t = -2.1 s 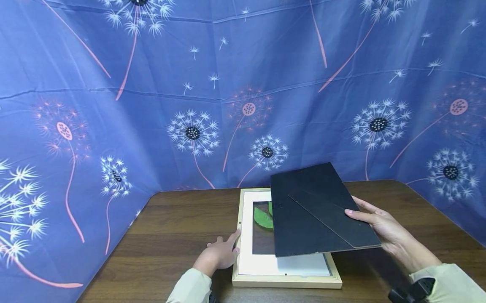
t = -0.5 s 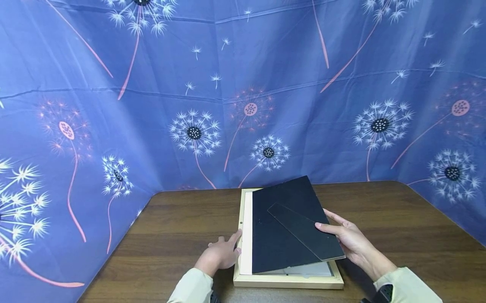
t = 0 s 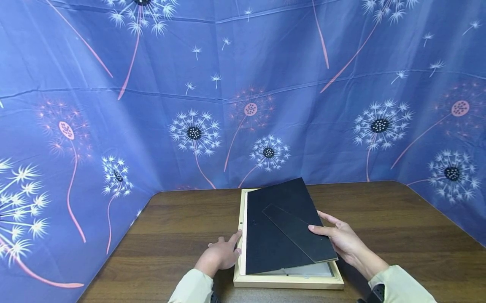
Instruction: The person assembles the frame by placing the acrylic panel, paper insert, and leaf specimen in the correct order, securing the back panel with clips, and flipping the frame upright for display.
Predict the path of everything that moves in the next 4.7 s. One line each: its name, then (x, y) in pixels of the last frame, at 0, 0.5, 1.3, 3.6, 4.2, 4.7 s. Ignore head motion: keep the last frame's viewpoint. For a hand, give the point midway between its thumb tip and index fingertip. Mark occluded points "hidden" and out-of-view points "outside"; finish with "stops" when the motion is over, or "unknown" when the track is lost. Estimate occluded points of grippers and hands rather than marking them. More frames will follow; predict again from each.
right hand: (319, 222) (318, 226) (313, 233) (291, 266) stops

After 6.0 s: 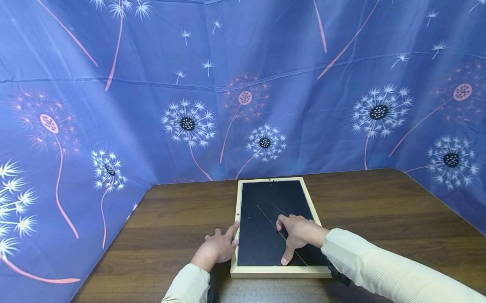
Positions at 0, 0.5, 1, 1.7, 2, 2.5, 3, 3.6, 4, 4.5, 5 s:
right hand: (288, 250) (289, 247) (303, 220) (321, 220) (321, 220) (320, 221) (319, 222) (318, 223) (318, 223) (319, 223) (315, 218)

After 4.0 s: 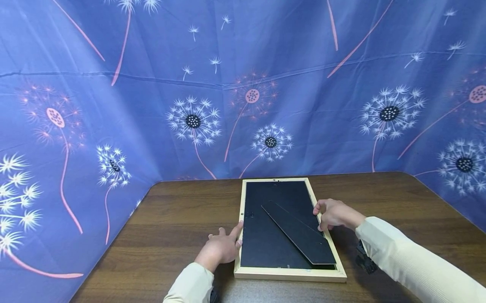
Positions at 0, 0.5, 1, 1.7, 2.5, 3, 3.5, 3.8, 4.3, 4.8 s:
black back panel with stand: (283, 221) (283, 221) (283, 221) (284, 223) (289, 232) stops
light wooden picture frame: (283, 224) (283, 224) (283, 224) (284, 225) (289, 235) stops
left hand: (245, 235) (245, 235) (245, 236) (246, 237) (249, 245) stops
right hand: (324, 226) (325, 226) (321, 220) (317, 205) (322, 214) stops

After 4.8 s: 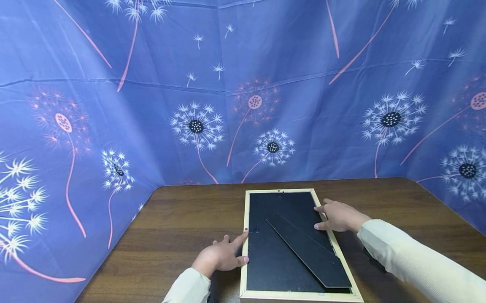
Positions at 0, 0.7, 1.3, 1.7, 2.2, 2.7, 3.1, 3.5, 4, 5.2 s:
right hand: (321, 221) (300, 209) (292, 199) (291, 199) (291, 200) (290, 199) (290, 199) (290, 198) (289, 200) (283, 208)

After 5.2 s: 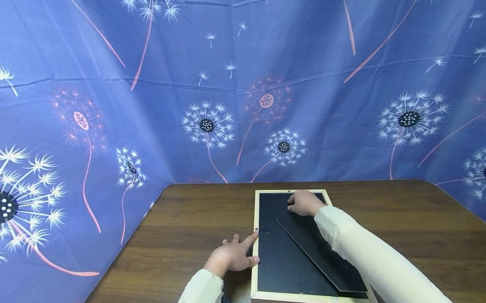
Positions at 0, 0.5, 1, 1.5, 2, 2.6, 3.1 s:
right hand: (294, 209) (274, 211) (267, 212) (268, 210) stops

